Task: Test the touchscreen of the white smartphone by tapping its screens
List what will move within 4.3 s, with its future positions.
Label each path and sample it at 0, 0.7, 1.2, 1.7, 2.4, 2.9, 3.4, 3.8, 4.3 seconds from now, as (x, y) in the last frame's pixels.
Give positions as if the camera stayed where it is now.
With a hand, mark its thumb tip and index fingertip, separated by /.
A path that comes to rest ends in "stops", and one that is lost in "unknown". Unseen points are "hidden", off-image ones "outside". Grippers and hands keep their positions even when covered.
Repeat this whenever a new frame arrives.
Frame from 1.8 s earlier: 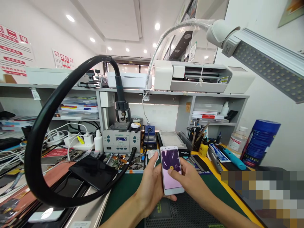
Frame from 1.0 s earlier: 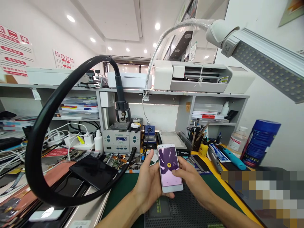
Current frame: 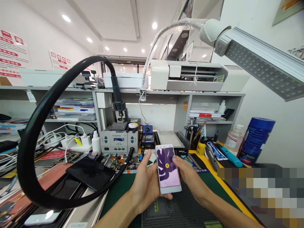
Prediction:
right hand: (172, 157)/(167, 164) (177, 176)/(162, 159) (173, 174)/(161, 158) (169, 174)/(161, 162) (172, 169)/(162, 159) (170, 182)/(161, 160) (174, 174)/(162, 158) (163, 173)/(162, 159) (160, 168)/(163, 160)

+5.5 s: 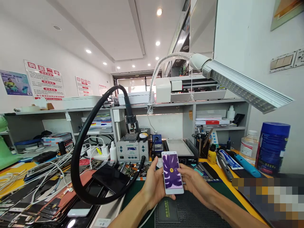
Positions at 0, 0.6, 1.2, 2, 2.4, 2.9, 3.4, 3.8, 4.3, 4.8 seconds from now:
right hand: (177, 166)/(169, 166) (171, 171)/(171, 172) (174, 168)/(170, 169) (173, 171)/(171, 171) (181, 184)/(171, 170) (179, 192)/(167, 165) (176, 189)/(168, 165) (175, 186)/(169, 166) (178, 192)/(168, 165) (174, 188)/(169, 166)

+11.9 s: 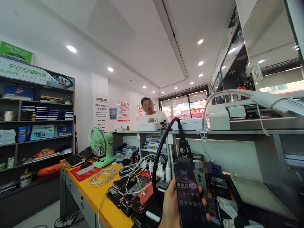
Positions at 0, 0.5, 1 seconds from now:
black smartphone: (190, 193) (210, 210) (205, 205)
left hand: (175, 176)/(199, 188) (196, 186)/(216, 195) (192, 185)/(212, 193)

